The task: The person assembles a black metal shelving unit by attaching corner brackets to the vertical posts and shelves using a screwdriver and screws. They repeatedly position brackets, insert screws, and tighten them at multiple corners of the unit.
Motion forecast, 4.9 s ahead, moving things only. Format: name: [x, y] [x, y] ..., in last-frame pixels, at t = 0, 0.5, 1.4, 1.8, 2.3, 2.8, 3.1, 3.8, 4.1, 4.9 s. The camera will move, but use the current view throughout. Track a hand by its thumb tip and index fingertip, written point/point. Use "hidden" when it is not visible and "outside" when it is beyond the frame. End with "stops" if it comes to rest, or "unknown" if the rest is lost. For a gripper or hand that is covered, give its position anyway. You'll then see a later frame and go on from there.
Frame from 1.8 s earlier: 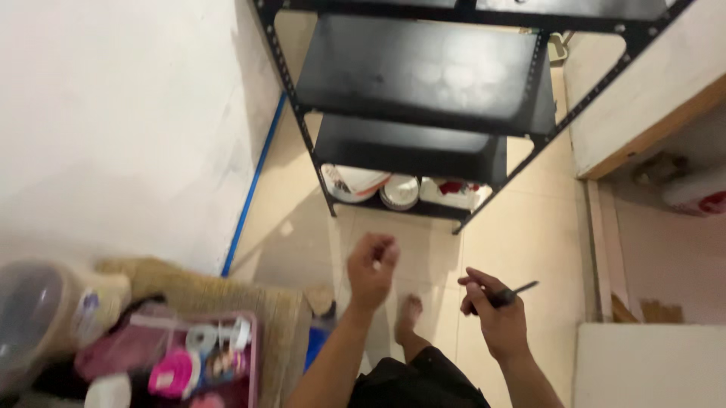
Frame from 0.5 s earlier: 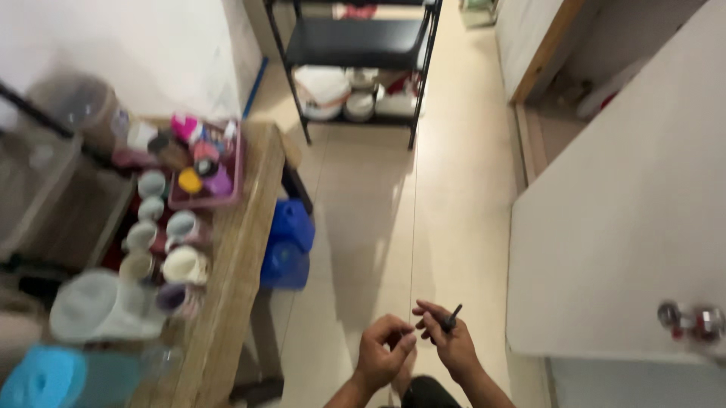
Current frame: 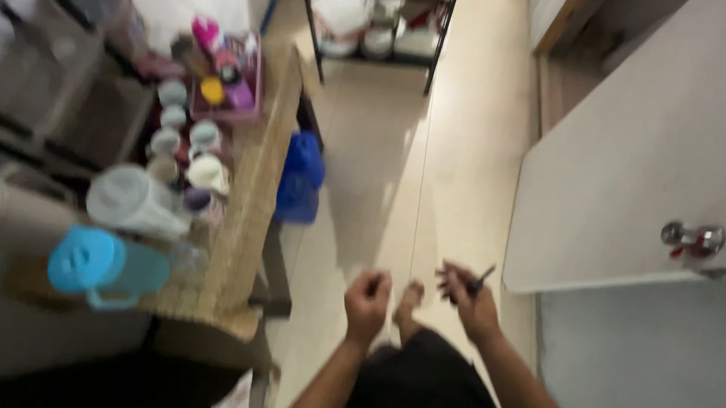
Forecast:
black-handled screwdriver: [473, 287] [477, 243] [467, 109] [437, 40] outside outside outside outside outside outside
left hand: [387, 278]/[387, 278] [380, 241]/[383, 237] [371, 90]/[371, 88] [350, 9]/[350, 8] outside outside outside outside outside outside
right hand: [450, 274]/[444, 262] [458, 233]/[449, 226] [452, 105]/[445, 112] [422, 37]/[416, 45] outside outside outside outside outside outside

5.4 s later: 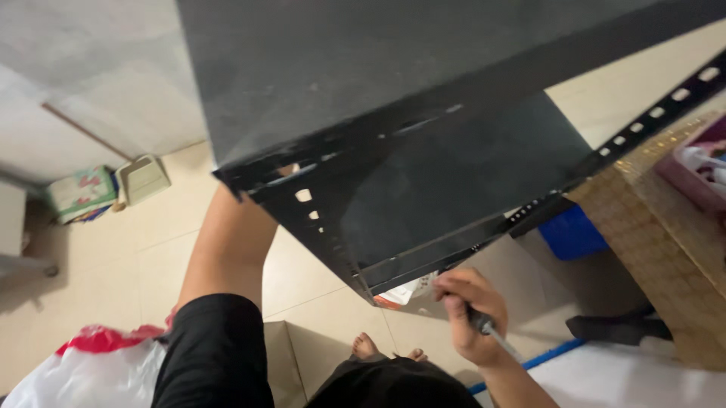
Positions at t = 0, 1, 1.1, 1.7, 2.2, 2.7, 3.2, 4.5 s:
black-handled screwdriver: [483, 323] [535, 328] [534, 332] [435, 355] [413, 353] [423, 308] [415, 296] [421, 299]
small silver screw: hidden hidden hidden [356, 330] [371, 316] [379, 290] hidden hidden
left hand: [312, 74]/[305, 78] [303, 47]/[299, 53] [301, 46]/[297, 52] [348, 334]/[349, 331] [366, 319]/[372, 314] [337, 243]/[336, 241] [358, 259]/[367, 255] [370, 256]/[373, 255]
right hand: [448, 296]/[438, 282] [508, 285]/[504, 268] [506, 286]/[504, 271] [386, 338]/[384, 325] [380, 325]/[381, 317] [380, 294]/[381, 289] [376, 282]/[381, 281] [381, 281]/[399, 296]

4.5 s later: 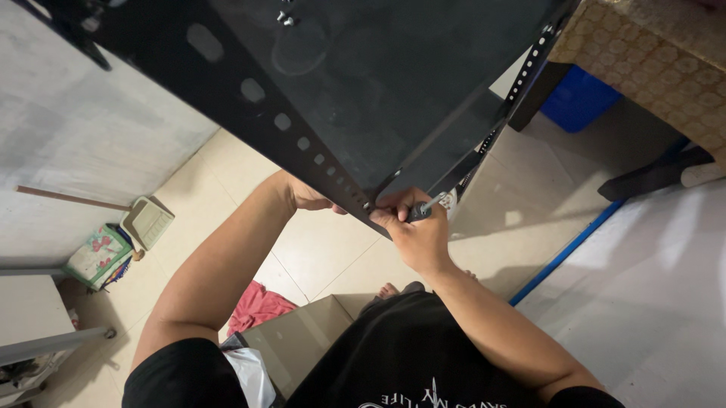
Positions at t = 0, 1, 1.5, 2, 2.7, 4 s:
black-handled screwdriver: [419, 212] [423, 212] [424, 211] [424, 209] [426, 206] [413, 249]
left hand: [353, 195]/[356, 193] [350, 192]/[358, 185] [348, 227]/[361, 198] [360, 219]/[368, 195] [361, 216]/[371, 203] [365, 195]/[376, 184]
right hand: [374, 212]/[396, 219] [378, 212]/[403, 220] [379, 211]/[405, 218] [380, 210]/[404, 218] [382, 209]/[407, 215] [416, 263]/[414, 238]

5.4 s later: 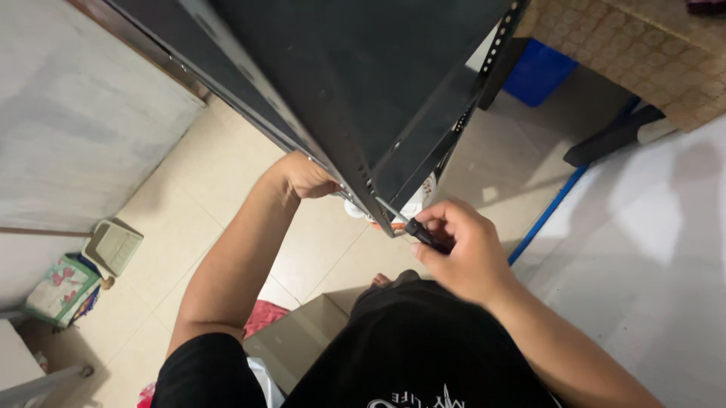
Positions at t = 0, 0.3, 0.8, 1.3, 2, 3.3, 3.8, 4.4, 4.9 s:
black-handled screwdriver: [415, 228] [421, 230] [423, 232] [422, 231] [432, 230] hidden [332, 93] [290, 44] outside
left hand: [353, 176]/[364, 167] [360, 171]/[367, 171] [361, 176]/[371, 177] [365, 182]/[377, 179] [362, 176]/[368, 171] [261, 117]/[259, 108] [232, 69]/[229, 62] outside outside
right hand: [415, 244]/[421, 220] [427, 228]/[422, 223] [426, 228]/[413, 223] [419, 241]/[421, 228] [431, 246]/[435, 230] [401, 259]/[390, 255] [318, 102]/[310, 100] [279, 26]/[272, 32] outside

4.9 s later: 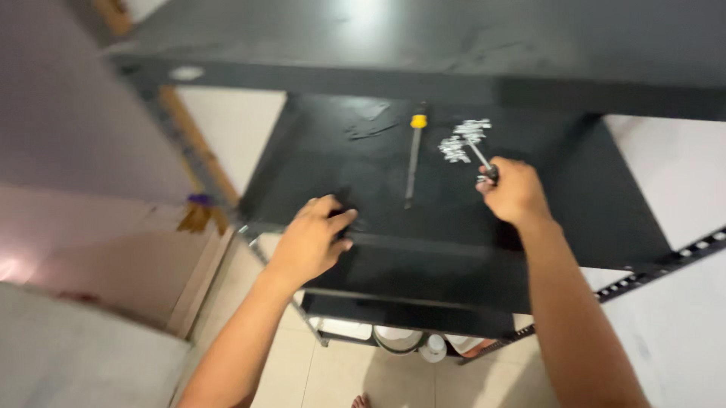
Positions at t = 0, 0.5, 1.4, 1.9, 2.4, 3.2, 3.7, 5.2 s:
black-handled screwdriver: [489, 172] [480, 178] [497, 192] [506, 195] [465, 227] [323, 347] [307, 362] [233, 244]
black corner bracket: [344, 215] [279, 243] [200, 157] [186, 137] [185, 120] hidden hidden hidden
left hand: [347, 247]/[353, 215] [274, 236]/[278, 224] [194, 161]/[186, 137] [175, 138]/[173, 132] [174, 120]/[170, 123] [309, 163]/[340, 171] [279, 138]/[330, 177] [291, 215]/[337, 193]
right hand: [482, 180]/[487, 175] [481, 179]/[477, 174] [490, 198]/[497, 194] [496, 204]/[506, 198] [426, 216]/[444, 229] [294, 279]/[302, 321] [282, 281]/[288, 334] [233, 198]/[208, 240]

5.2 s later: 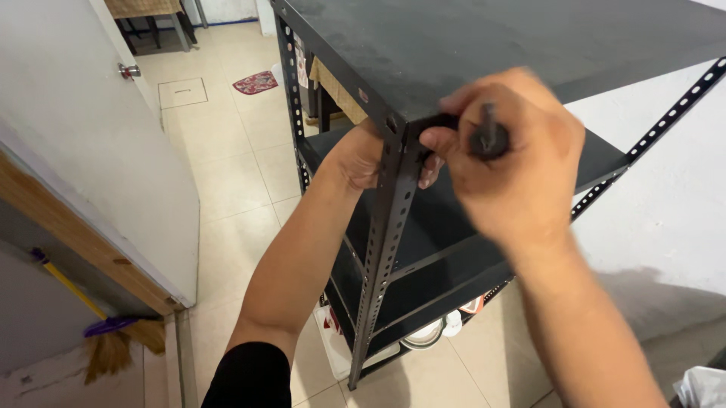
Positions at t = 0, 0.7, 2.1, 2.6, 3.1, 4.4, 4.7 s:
black-handled screwdriver: [488, 139] [486, 175] [367, 194] [536, 164] [535, 147] [536, 146] [540, 142]
left hand: [414, 161]/[435, 133] [412, 131]/[421, 101] [476, 132]/[491, 114] [421, 109]/[434, 88] [439, 84]/[468, 90] [436, 116]/[454, 103] [444, 101]/[462, 97]
right hand: [436, 129]/[478, 140] [419, 152]/[457, 187] [293, 171]/[355, 211] [460, 137]/[507, 177] [473, 117]/[511, 146] stops

